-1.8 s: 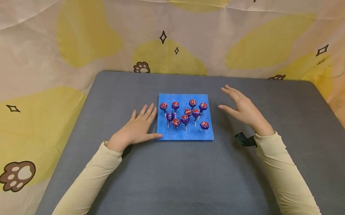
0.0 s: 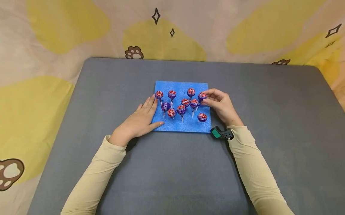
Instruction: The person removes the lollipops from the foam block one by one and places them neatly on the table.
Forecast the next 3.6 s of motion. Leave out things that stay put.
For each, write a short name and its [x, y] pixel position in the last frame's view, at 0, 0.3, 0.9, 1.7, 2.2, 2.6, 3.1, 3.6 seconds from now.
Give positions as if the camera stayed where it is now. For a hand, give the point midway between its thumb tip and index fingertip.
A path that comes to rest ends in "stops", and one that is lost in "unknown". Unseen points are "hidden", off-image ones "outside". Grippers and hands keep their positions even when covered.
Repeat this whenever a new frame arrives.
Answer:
purple wrapped lollipop: [202, 97] [203, 97] [215, 96] [212, 99] [213, 99] [213, 99] [213, 99] hidden
right hand: [201, 97] [202, 96] [216, 92] [213, 94] [212, 95] [213, 95] [215, 93] [203, 106]

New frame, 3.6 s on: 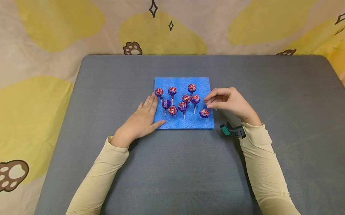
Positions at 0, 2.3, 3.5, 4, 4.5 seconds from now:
purple wrapped lollipop: [204, 113] [217, 92] [229, 85] stops
right hand: [205, 103] [216, 92] [229, 84] stops

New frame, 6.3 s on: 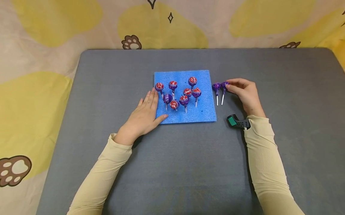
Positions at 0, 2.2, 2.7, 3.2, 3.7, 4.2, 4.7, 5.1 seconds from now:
purple wrapped lollipop: [196, 94] [196, 94] [196, 94] [196, 94] [197, 94] [198, 92] [202, 88] [210, 86]
right hand: [223, 83] [207, 85] [199, 91] [193, 93] [194, 93] [195, 92] [200, 87] [210, 83]

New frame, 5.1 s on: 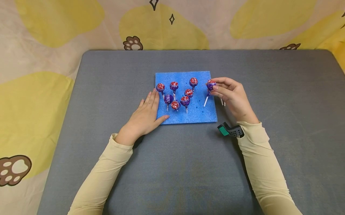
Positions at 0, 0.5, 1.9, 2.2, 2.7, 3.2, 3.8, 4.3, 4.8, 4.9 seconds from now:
purple wrapped lollipop: [211, 87] [227, 83] [235, 89] stops
right hand: [211, 84] [227, 80] [235, 84] stops

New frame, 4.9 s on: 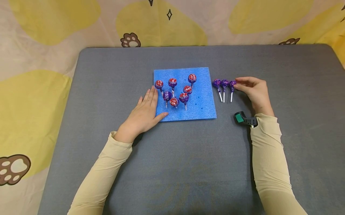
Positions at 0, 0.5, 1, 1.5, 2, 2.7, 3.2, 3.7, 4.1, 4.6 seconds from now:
purple wrapped lollipop: [192, 79] [192, 79] [192, 79] [192, 79] [192, 79] [192, 79] [194, 79] [198, 77] [208, 73] [216, 71]
right hand: [232, 82] [230, 84] [232, 81] [230, 76] [207, 77] [189, 78] [191, 78] [196, 74] [208, 68] [216, 66]

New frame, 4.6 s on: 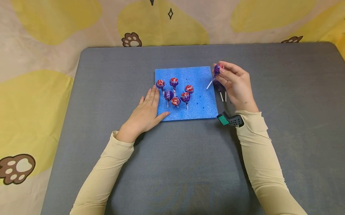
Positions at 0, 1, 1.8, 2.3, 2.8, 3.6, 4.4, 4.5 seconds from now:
purple wrapped lollipop: [218, 70] [243, 76] [243, 83] stops
right hand: [218, 65] [243, 71] [244, 78] [242, 80] [241, 80] [243, 78] [241, 71] [237, 70]

